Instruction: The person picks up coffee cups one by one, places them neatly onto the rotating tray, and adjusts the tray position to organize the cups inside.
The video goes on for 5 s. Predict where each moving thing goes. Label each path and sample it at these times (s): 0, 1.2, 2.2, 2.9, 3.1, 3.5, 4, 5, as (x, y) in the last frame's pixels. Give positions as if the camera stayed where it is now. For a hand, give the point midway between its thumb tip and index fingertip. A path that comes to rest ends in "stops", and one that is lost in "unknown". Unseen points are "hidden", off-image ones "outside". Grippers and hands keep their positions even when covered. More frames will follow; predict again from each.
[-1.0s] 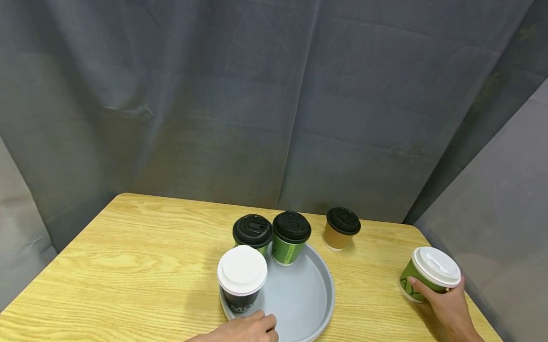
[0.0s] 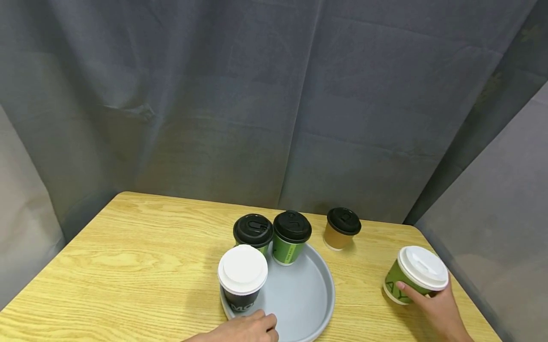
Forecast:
green paper cup with white lid: (415, 276) (384, 280) (362, 282) (350, 284) (342, 287) (336, 289) (327, 288) (311, 293)
left hand: outside outside outside outside outside outside outside (298, 314)
right hand: (415, 266) (385, 272) (363, 276) (351, 280) (345, 282) (338, 285) (329, 280) (314, 285)

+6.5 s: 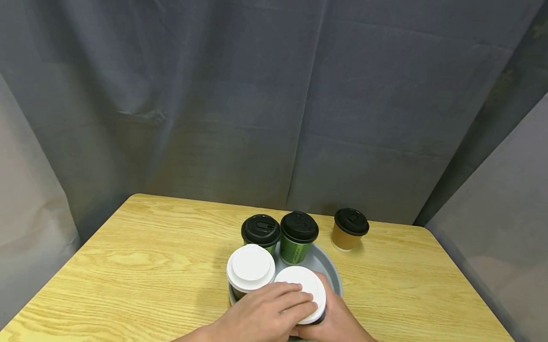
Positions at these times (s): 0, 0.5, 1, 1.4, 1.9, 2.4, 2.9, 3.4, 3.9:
right hand: (303, 291) (302, 293) (303, 294) (302, 295) (305, 294) (322, 297) (336, 300) stops

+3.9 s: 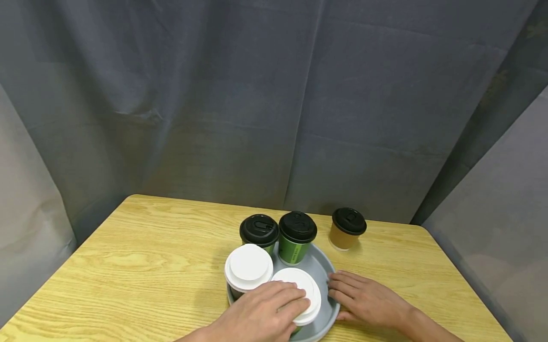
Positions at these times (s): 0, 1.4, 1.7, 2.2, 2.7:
green paper cup with white lid: (295, 301) (284, 300) (279, 299) (275, 298) (270, 296)
left hand: (310, 308) (296, 307) (292, 305) (287, 301) (300, 315)
right hand: (337, 302) (332, 316) (330, 322) (327, 327) (323, 328)

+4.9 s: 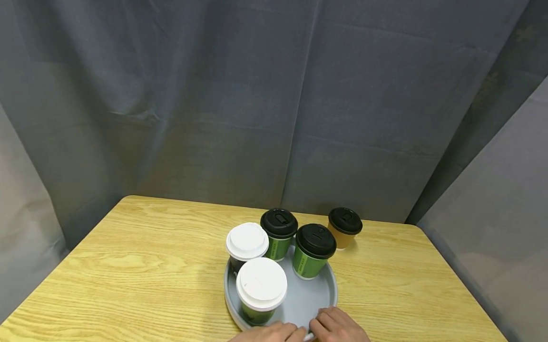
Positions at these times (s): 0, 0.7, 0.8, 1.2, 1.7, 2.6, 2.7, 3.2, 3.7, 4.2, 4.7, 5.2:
right hand: (316, 334) (320, 314) (325, 304) (350, 266) (359, 248) (359, 240) (359, 238) (358, 233) (354, 229) (351, 226) (350, 224) (359, 223)

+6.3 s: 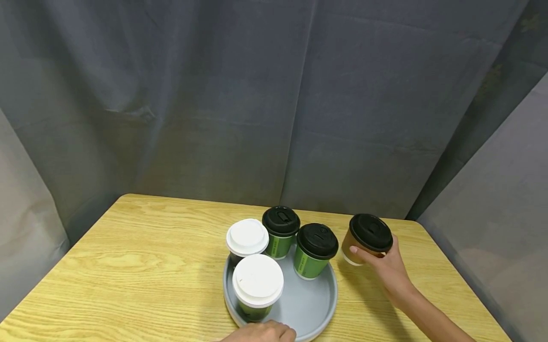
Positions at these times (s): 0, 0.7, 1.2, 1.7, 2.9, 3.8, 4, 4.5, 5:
brown paper cup with black lid: (366, 239) (369, 254) (367, 264) (358, 272) (333, 282) (319, 292) (317, 292) (311, 292) (308, 292)
left hand: outside outside outside outside outside (330, 334) (329, 326) (330, 316) (328, 305)
right hand: (371, 235) (362, 249) (365, 257) (361, 266) (336, 275) (325, 286) (323, 284) (317, 282) (315, 284)

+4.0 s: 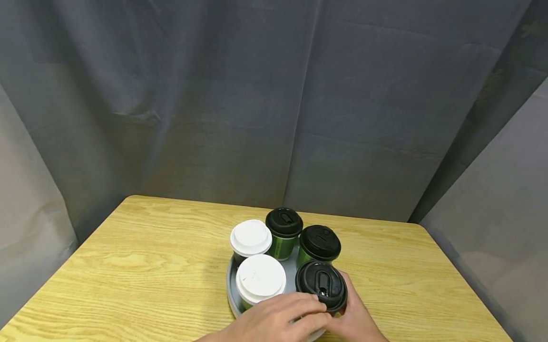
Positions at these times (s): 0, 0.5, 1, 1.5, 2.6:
left hand: (332, 326) (333, 316) (331, 305) (329, 296) unknown

